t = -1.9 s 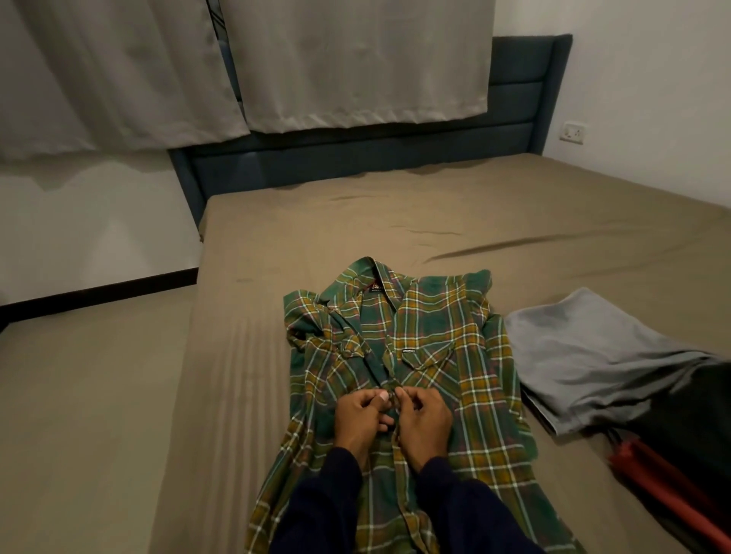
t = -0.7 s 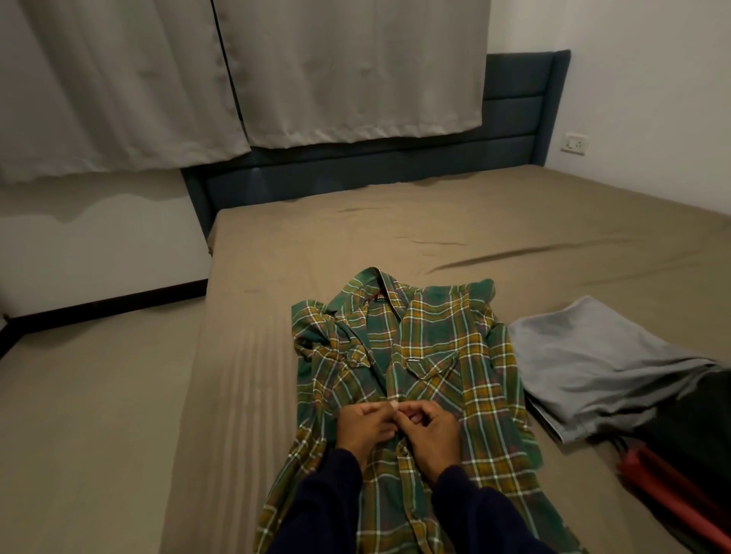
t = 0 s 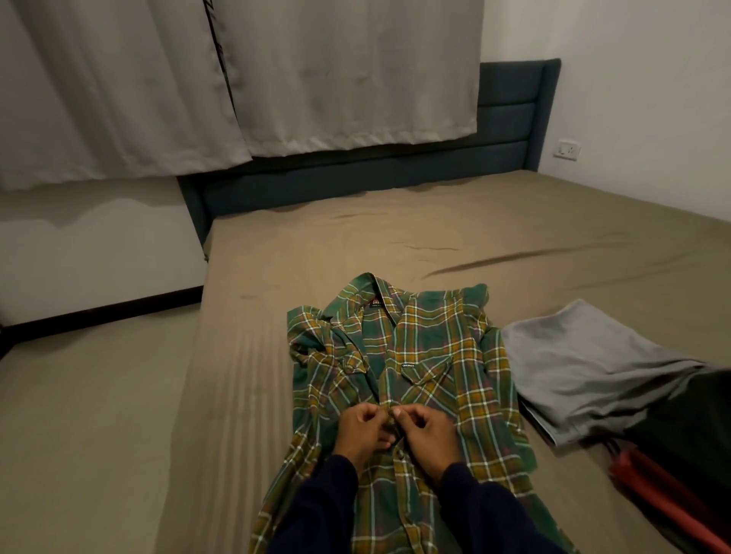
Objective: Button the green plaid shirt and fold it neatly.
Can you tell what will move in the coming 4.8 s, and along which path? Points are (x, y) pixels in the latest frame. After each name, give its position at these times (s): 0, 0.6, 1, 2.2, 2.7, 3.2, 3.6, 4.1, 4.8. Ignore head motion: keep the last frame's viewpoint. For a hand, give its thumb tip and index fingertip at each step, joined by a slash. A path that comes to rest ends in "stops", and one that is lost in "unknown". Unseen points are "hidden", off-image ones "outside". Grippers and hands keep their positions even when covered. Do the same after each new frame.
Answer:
green plaid shirt: (394, 426) (404, 448) (424, 518) (426, 476) (425, 477) (423, 477) (423, 482) stops
left hand: (383, 412)/(388, 422) (392, 450)/(393, 456) outside (420, 459)/(426, 472) (420, 470)/(429, 465) (418, 464)/(424, 464) (417, 463)/(423, 465) (409, 461)/(422, 482) (416, 454)/(416, 491)
right hand: (396, 410)/(391, 415) (398, 461)/(400, 444) (449, 552)/outside (459, 438)/(462, 456) (429, 459)/(430, 463) (433, 463)/(429, 463) (427, 472)/(418, 477) (421, 495)/(417, 485) (430, 477)/(426, 480)

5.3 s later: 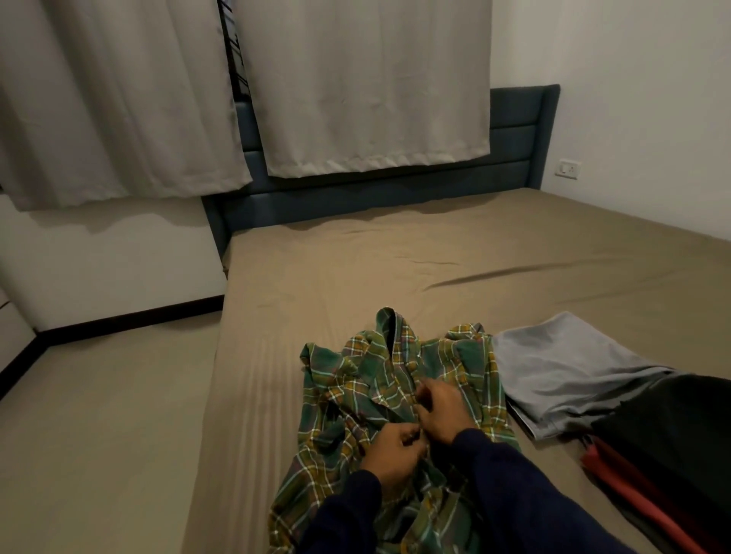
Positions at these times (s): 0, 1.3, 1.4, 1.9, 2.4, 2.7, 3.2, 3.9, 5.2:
left hand: (422, 445)/(427, 453) (420, 400)/(422, 404) (419, 402)/(419, 405) (409, 406)/(415, 409) (410, 407)/(416, 413) (411, 407)/(417, 416) (409, 410)/(415, 422) (407, 404)/(416, 426) (389, 376)/(381, 380)
right hand: (420, 408)/(422, 404) (421, 385)/(433, 402) (418, 395)/(423, 397) (420, 407)/(431, 400) (419, 403)/(420, 416) (423, 403)/(418, 411) (412, 417)/(415, 423) (416, 411)/(413, 420) (406, 374)/(410, 372)

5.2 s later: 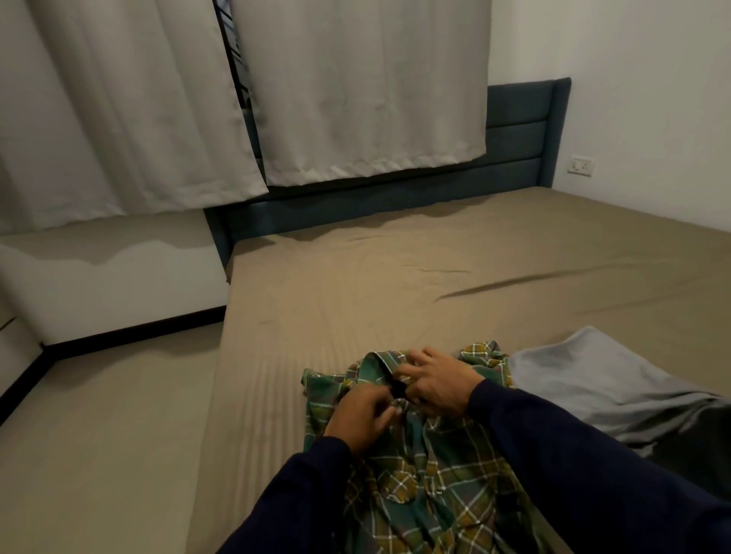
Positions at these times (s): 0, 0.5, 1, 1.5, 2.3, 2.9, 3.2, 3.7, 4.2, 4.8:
green plaid shirt: (420, 480) (427, 494) (431, 520) (433, 512) (431, 511) (431, 509) (432, 510) (433, 520) stops
left hand: (397, 407)/(389, 412) (409, 367)/(401, 369) (413, 375)/(412, 381) (422, 371)/(418, 375) (413, 369)/(418, 383) (422, 387)/(418, 397) (431, 409)/(427, 400) (430, 411)/(432, 398) (438, 428)/(437, 415) (419, 390)/(428, 403)
right hand: (416, 404)/(421, 400) (437, 371)/(430, 363) (451, 400)/(435, 375) (442, 384)/(435, 374) (429, 382)/(436, 379) (425, 381)/(421, 370) (437, 394)/(442, 395) (444, 412)/(447, 407) (452, 420)/(450, 407) (420, 401)/(425, 387)

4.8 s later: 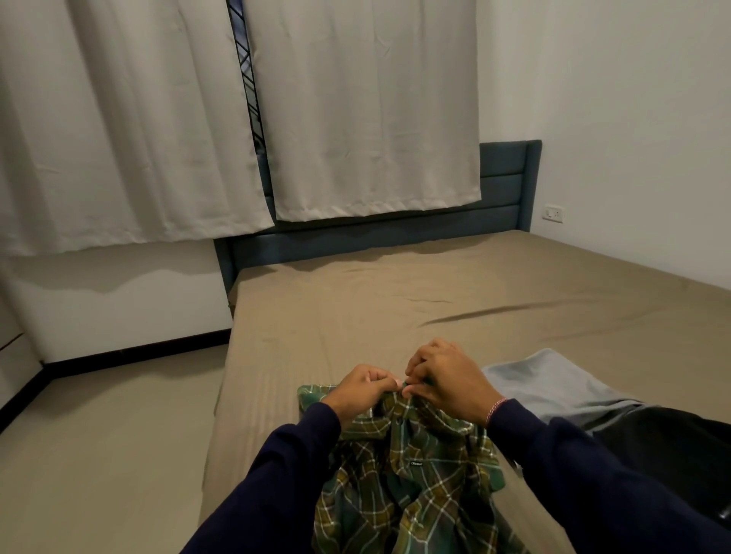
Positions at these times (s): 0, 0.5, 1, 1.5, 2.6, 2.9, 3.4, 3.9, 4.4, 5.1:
green plaid shirt: (407, 482) (409, 483) (408, 483) (408, 483) (409, 533) (406, 532) (406, 534) (406, 527) (410, 534) (404, 526)
left hand: (399, 383)/(406, 394) (404, 391)/(410, 406) (396, 392)/(401, 402) (407, 394)/(392, 400) (368, 418)/(380, 425) (364, 409)/(370, 415) (369, 406)/(374, 410) (365, 403)/(374, 403) (372, 401)/(370, 408) (361, 400)/(360, 423)
right hand: (399, 388)/(404, 380) (402, 388)/(406, 384) (393, 393)/(388, 386) (399, 403)/(417, 392) (413, 419)/(434, 438) (439, 400)/(423, 415) (438, 433)/(430, 437) (415, 435)/(438, 454) (444, 411)/(434, 395) (420, 428)/(426, 409)

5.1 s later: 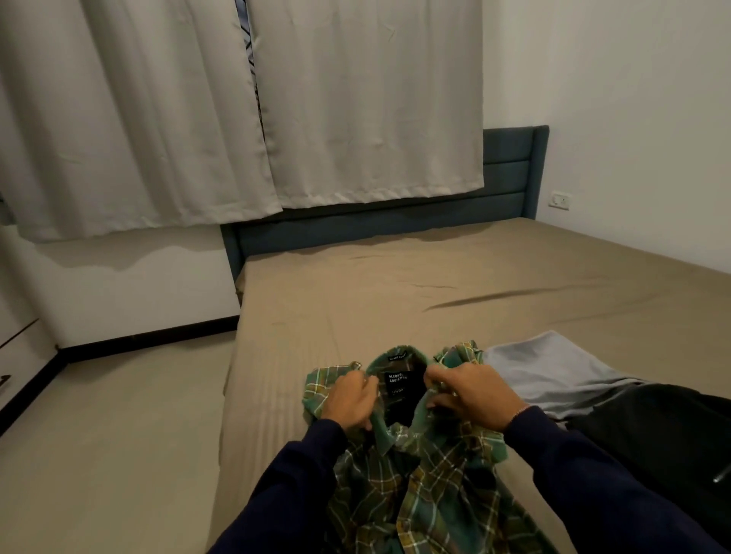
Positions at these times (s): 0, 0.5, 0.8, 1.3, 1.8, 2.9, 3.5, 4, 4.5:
green plaid shirt: (411, 489) (410, 475) (406, 463) (406, 377) (405, 339) (384, 294) (383, 326) (416, 377) (426, 388)
left hand: (369, 375)/(368, 396) (366, 455)/(381, 406) (361, 398)/(366, 401) (332, 237)/(326, 246) (298, 171)/(270, 193) (242, 83)/(249, 87) (402, 152)/(407, 153) (348, 374)/(353, 373) (381, 394)/(383, 380)
right hand: (427, 400)/(432, 382) (450, 426)/(418, 390) (435, 385)/(441, 390) (456, 219)/(470, 244) (529, 192)/(532, 191) (530, 96)/(531, 116) (370, 160)/(380, 151) (403, 221)/(431, 213) (453, 222)/(488, 214)

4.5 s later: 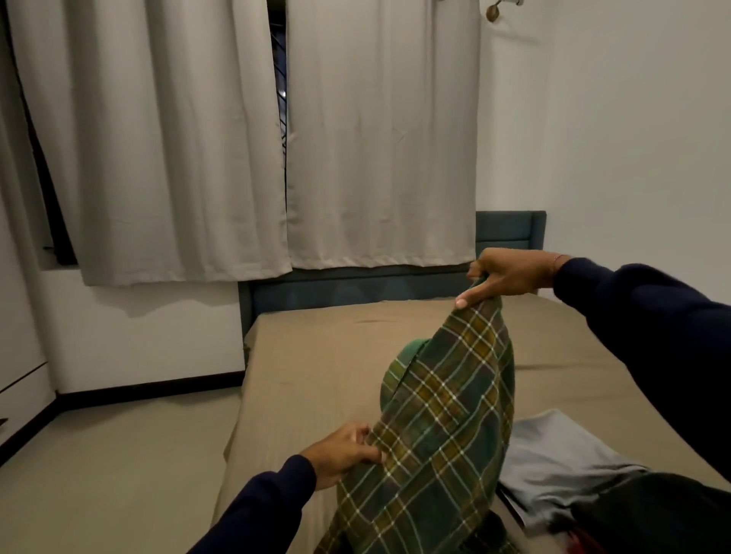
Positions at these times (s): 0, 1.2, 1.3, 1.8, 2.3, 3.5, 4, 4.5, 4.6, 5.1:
green plaid shirt: (432, 457) (409, 336) (409, 346) (391, 371) (419, 369) (371, 432) (381, 435) (385, 466) (385, 461) (376, 471)
left hand: (388, 461)/(389, 447) (291, 132)/(287, 127) (290, 146)/(277, 137) (260, 113)/(248, 142) (199, 123)/(210, 127) (320, 368)/(315, 370) (360, 390)/(357, 385) (407, 470)/(404, 460) (389, 473)/(386, 469) (282, 531)/(266, 541)
right hand: (457, 304)/(487, 299) (550, 139)/(557, 138) (557, 139)/(563, 142) (616, 141)/(600, 169) (656, 116)/(636, 149) (419, 368)/(424, 370) (419, 388)/(421, 382) (447, 483)/(459, 468) (456, 497)/(469, 484) (470, 537)/(479, 540)

